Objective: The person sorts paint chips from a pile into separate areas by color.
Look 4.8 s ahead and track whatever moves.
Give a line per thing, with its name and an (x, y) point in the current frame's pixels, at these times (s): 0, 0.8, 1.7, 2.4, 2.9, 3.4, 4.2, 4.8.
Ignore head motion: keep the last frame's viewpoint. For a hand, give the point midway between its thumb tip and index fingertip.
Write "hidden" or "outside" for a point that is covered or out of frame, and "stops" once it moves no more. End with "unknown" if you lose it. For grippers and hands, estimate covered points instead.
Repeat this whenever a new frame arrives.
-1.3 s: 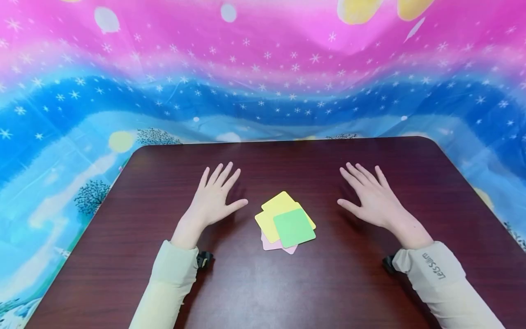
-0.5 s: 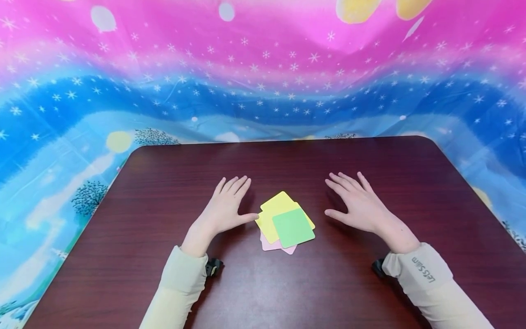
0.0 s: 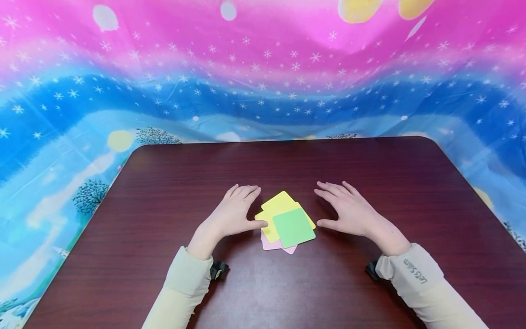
green paint chip: (293, 228) (293, 228) (294, 228) (293, 226) (294, 220) (291, 212) (287, 196) (284, 186)
left hand: (266, 207) (277, 227) (284, 234) (284, 232) (284, 223) (283, 214) (280, 197) (277, 187)
right hand: (319, 208) (307, 225) (305, 228) (304, 226) (304, 222) (301, 213) (297, 198) (293, 187)

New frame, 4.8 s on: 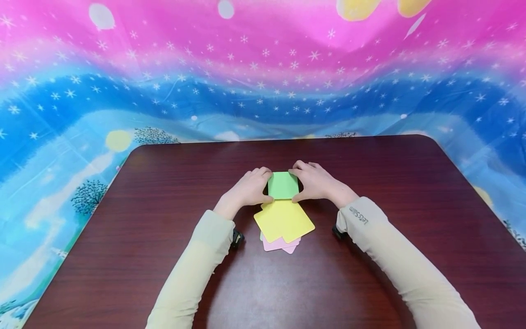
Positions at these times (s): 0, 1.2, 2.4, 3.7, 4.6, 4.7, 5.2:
green paint chip: (283, 186) (281, 175) stops
left hand: (276, 187) (275, 176) (276, 176) (281, 190) (290, 219) (290, 220) (290, 227)
right hand: (293, 186) (289, 176) (289, 176) (295, 192) (300, 216) (301, 217) (302, 220)

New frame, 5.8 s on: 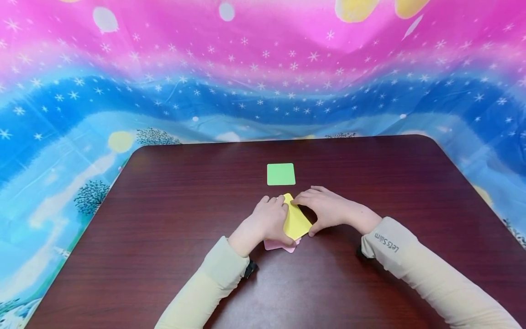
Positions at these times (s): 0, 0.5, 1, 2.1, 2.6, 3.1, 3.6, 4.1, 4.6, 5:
yellow paint chip: (296, 222) (294, 220) (286, 210) (262, 189) (257, 184) (255, 180) (251, 177) stops
left hand: (292, 227) (290, 225) (278, 215) (256, 191) (251, 187) (249, 183) (246, 179) (245, 176) stops
right hand: (303, 220) (301, 218) (293, 210) (271, 189) (268, 184) (264, 182) (261, 179) (259, 177) stops

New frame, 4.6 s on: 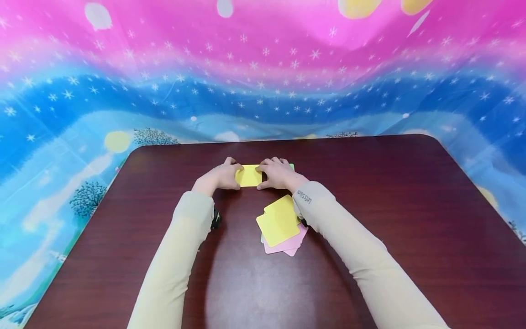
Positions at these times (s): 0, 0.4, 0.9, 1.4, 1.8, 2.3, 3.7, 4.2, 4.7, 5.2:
yellow paint chip: (283, 210) (283, 210) (283, 210) (283, 210) (283, 210) (283, 210) (282, 210) (275, 200) (269, 196) (262, 190)
left hand: (244, 177) (242, 176) (245, 183) (254, 190) (262, 195) (272, 207) (275, 218) (270, 205) (264, 198) (258, 192)
right hand: (258, 177) (259, 176) (267, 181) (280, 190) (289, 203) (294, 213) (293, 206) (286, 198) (280, 194) (274, 189)

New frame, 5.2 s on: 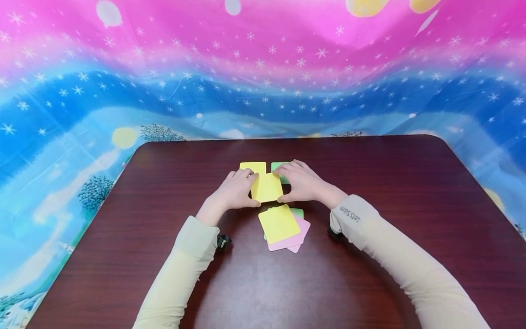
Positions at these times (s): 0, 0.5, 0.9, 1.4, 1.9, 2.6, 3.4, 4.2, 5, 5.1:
yellow paint chip: (266, 187) (262, 185) (257, 179) (254, 174) stops
left hand: (262, 189) (258, 187) (253, 181) (250, 175) (249, 172) (249, 174) (248, 176) (257, 184) (266, 204) (268, 206)
right hand: (278, 187) (273, 185) (268, 180) (264, 176) (263, 174) (262, 175) (265, 173) (274, 185) (284, 204) (284, 207)

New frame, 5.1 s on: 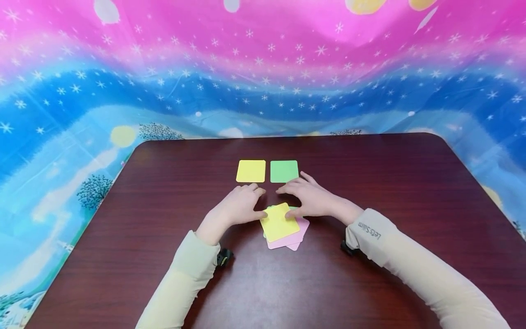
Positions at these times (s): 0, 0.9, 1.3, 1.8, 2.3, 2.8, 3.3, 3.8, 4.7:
yellow paint chip: (279, 222) (279, 222) (279, 220) (276, 214) (273, 207) (262, 194) (256, 181) (253, 173) (251, 170)
left hand: (267, 205) (273, 226) (273, 224) (271, 219) (268, 209) (260, 194) (253, 181) (251, 174) (248, 170)
right hand: (284, 205) (289, 219) (289, 218) (286, 212) (283, 206) (273, 194) (267, 182) (263, 175) (262, 171)

